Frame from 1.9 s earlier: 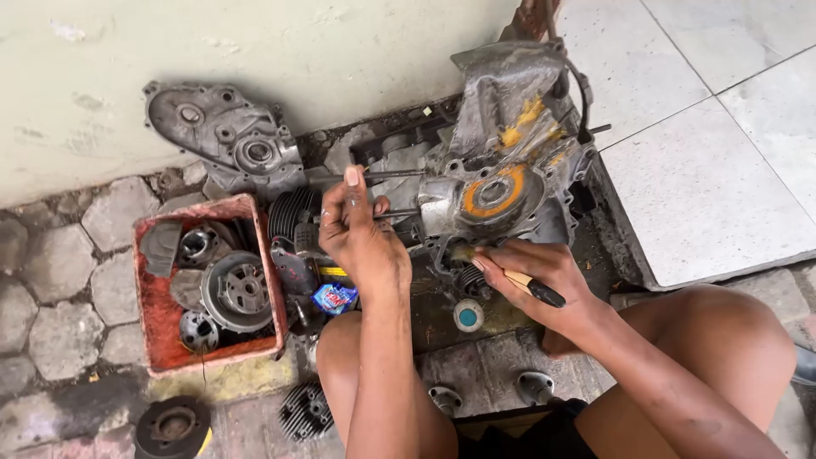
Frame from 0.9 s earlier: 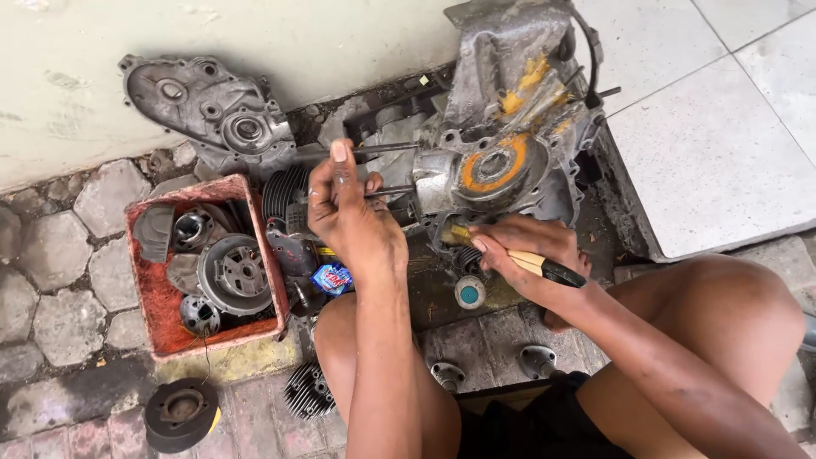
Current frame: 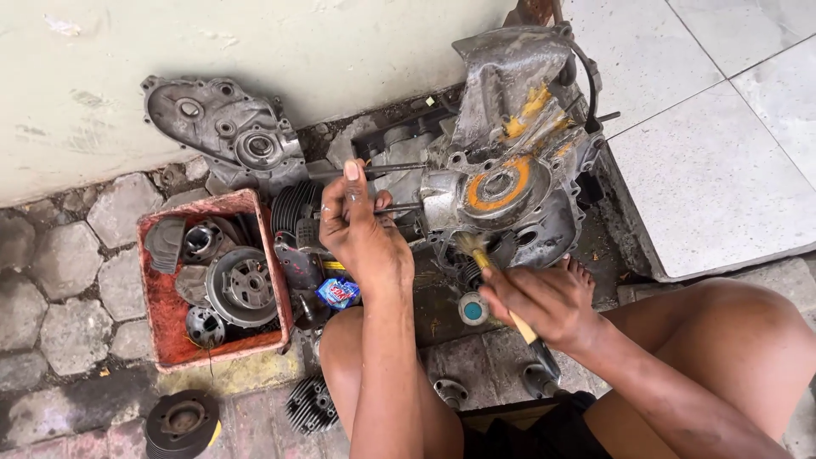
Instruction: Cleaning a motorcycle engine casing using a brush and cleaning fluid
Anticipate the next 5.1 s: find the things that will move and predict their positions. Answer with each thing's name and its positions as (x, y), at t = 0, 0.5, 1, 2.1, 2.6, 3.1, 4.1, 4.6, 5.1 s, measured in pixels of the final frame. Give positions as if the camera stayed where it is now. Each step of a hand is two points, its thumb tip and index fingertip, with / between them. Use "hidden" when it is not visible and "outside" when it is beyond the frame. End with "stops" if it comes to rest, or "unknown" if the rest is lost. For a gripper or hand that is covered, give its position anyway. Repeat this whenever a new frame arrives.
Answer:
wooden paintbrush with black handle tip: (505, 298) (567, 249) (563, 283) (588, 270) (583, 262) (595, 255) (617, 225) (666, 210) (661, 212)
left hand: (351, 170)/(357, 179) (351, 167)/(357, 168) (344, 171)/(352, 169) (337, 173)/(342, 171) (339, 171)/(345, 168) (337, 174)/(342, 176) (345, 169)/(353, 174) (340, 174)/(346, 176) (340, 174)/(348, 181)
right hand: (488, 286)/(486, 280) (566, 239)/(569, 249) (554, 262)/(551, 262) (570, 245)/(564, 247) (564, 252)/(562, 262) (578, 247)/(570, 261) (595, 207)/(597, 237) (653, 175)/(636, 197) (633, 164)/(623, 191)

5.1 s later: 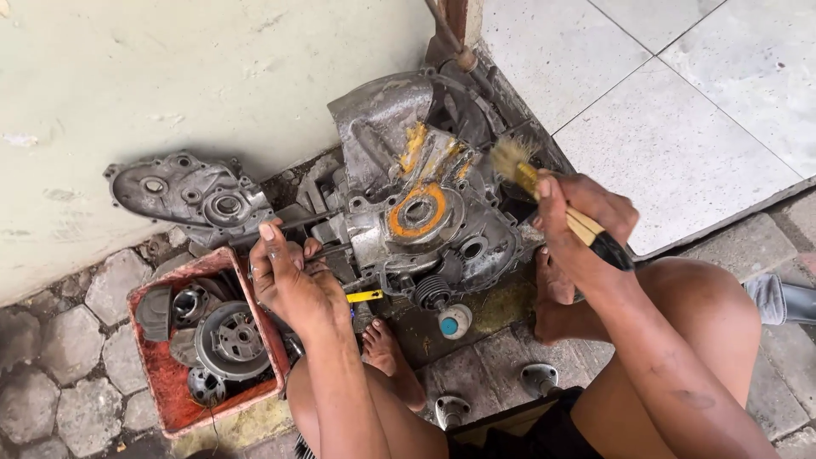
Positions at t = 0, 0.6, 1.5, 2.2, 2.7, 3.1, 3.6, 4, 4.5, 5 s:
grey metal engine casing with orange ring: (422, 194) (424, 196) (423, 196) (451, 207) (449, 205) (451, 202) (432, 188) (413, 183) (417, 187) (436, 193)
wooden paintbrush with black handle tip: (564, 210) (512, 253) (529, 292) (498, 251) (479, 248) (490, 233) (482, 214) (455, 192) (461, 184) (476, 184)
left hand: (267, 231)/(275, 236) (268, 230)/(277, 235) (292, 233)/(288, 233) (338, 232)/(316, 214) (330, 233)/(325, 217) (319, 237)/(318, 222) (271, 248)/(285, 234) (277, 251)/(289, 232) (358, 229)/(356, 217) (375, 222)/(367, 212)
right hand: (529, 171)/(527, 196) (488, 219)/(475, 221) (506, 284)/(487, 266) (487, 242)/(463, 249) (494, 196)/(467, 229) (463, 209)/(473, 232) (434, 198)/(440, 227) (410, 176)/(414, 202) (414, 179)/(419, 194) (430, 179)/(430, 190)

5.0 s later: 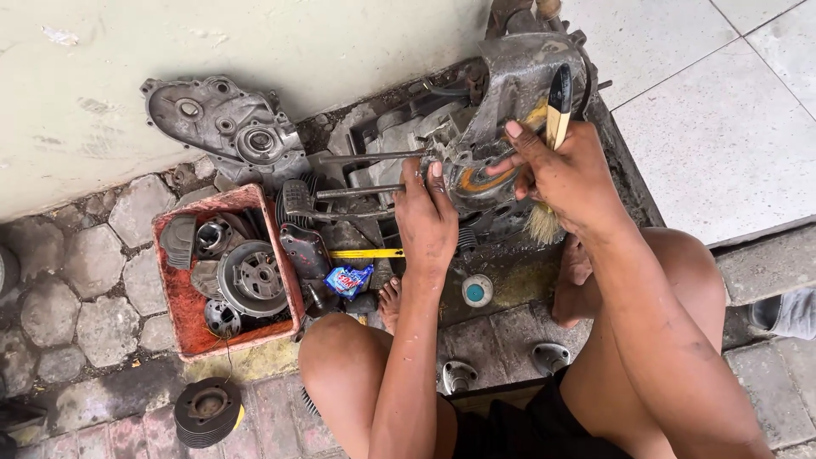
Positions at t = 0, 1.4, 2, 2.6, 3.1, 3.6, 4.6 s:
grey metal engine casing with orange ring: (504, 147) (500, 149) (490, 144) (466, 138) (463, 148) (469, 146) (468, 139)
wooden paintbrush with black handle tip: (555, 140) (547, 147) (543, 144) (520, 109) (467, 81) (611, 121) (592, 97)
left hand: (430, 171)/(420, 161) (443, 221)/(395, 164) (438, 237)/(404, 194) (434, 220)/(393, 176) (449, 230)/(390, 200) (440, 234)/(389, 196) (441, 215)/(404, 206)
right hand: (505, 129)/(499, 142) (506, 121)/(500, 153) (495, 125)/(493, 157) (461, 95)/(465, 142) (428, 91)/(430, 109) (558, 104)/(584, 139) (513, 99)/(561, 128)

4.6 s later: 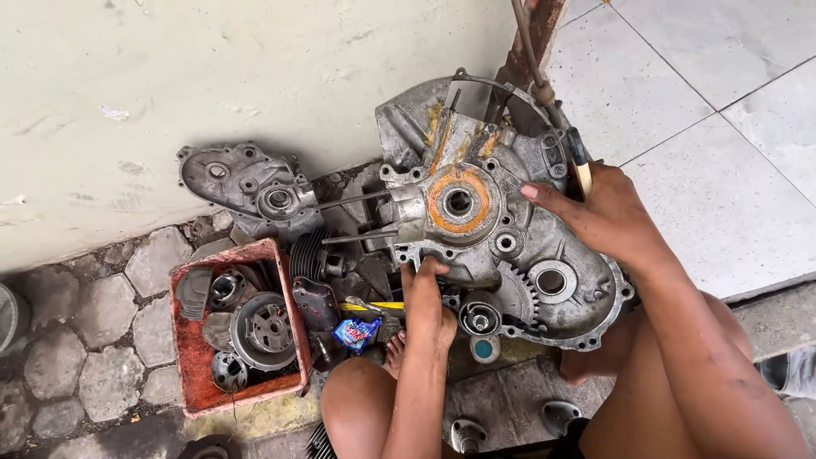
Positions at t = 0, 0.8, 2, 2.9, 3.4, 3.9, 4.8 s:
grey metal engine casing with orange ring: (474, 207) (470, 199) (470, 194) (472, 188) stops
wooden paintbrush with black handle tip: (584, 179) (582, 183) (597, 278) (602, 266) (592, 283) (533, 266) (572, 204)
left hand: (449, 273)/(413, 262) (447, 264)/(411, 250) (451, 267)/(413, 255) (452, 277)/(407, 254) (453, 275)/(407, 254) (459, 272)/(409, 257) (456, 268)/(410, 246)
right hand: (515, 179)/(559, 203) (548, 173)/(565, 192) (568, 274)/(572, 282) (568, 241)/(563, 242) (550, 268)/(584, 299) (502, 252)/(515, 283) (551, 184)/(561, 210)

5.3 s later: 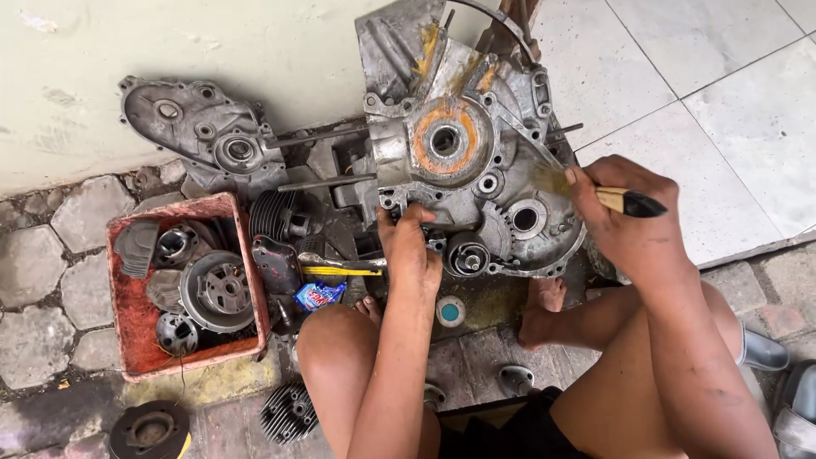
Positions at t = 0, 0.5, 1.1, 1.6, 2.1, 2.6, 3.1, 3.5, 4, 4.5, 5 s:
wooden paintbrush with black handle tip: (599, 195) (562, 238) (557, 229) (545, 314) hidden hidden hidden hidden hidden hidden hidden
plastic bottle with blue cap: (450, 311) (450, 311) (450, 311) (450, 311) (450, 311) (444, 316) (439, 319) (438, 318) (608, 239) (565, 211) (546, 290)
left hand: (438, 224)/(381, 208) (427, 228)/(397, 207) (438, 224)/(387, 208) (428, 220)/(380, 210) (440, 212)/(380, 208) (435, 223)/(392, 196) (430, 224)/(390, 207) (428, 223)/(395, 199) (429, 220)/(386, 203) (432, 223)/(379, 209) (431, 220)/(386, 210)
right hand: (573, 170)/(593, 210) (537, 228)/(544, 252) (534, 214)/(537, 228) (512, 336)/(513, 331) (464, 300)/(461, 294) (453, 334)/(435, 306) (433, 333)/(421, 309) (441, 331)/(425, 302) (663, 250)/(662, 197) (537, 209)/(606, 146) (528, 267)/(508, 258)

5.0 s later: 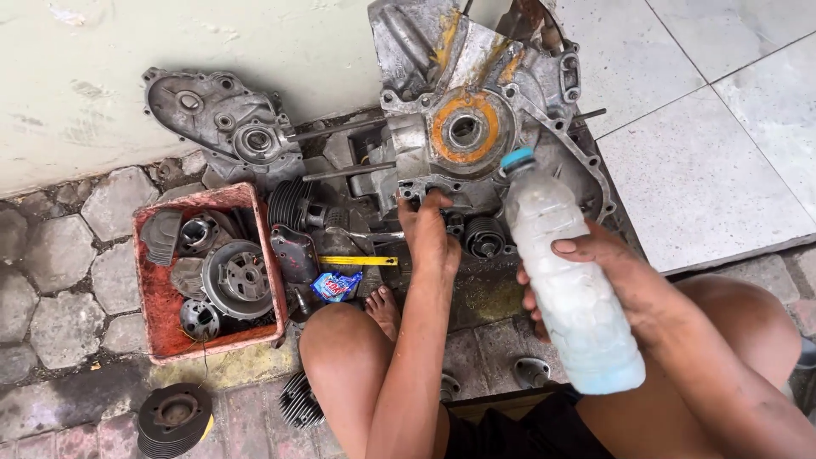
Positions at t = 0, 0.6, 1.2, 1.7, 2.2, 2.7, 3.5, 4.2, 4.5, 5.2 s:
plastic bottle with blue cap: (570, 274) (577, 287) (572, 294) (526, 310) (539, 269) (530, 259) (539, 296) (737, 178) (748, 154) (755, 161)
left hand: (451, 207)/(405, 198) (456, 207)/(405, 202) (446, 207)/(405, 198) (454, 210)/(424, 191) (452, 210)/(412, 190) (448, 218)/(412, 196) (434, 210)/(415, 194) (445, 211)/(426, 199) (451, 212)/(416, 191) (449, 210)/(402, 194)
right hand: (551, 252)/(530, 244) (550, 270)/(530, 261) (544, 290)/(526, 267) (496, 289)/(496, 259) (526, 243)/(517, 224) (493, 249)/(475, 218) (509, 281)/(497, 246) (626, 211)/(675, 148) (646, 179)/(758, 88) (662, 182)/(813, 92)

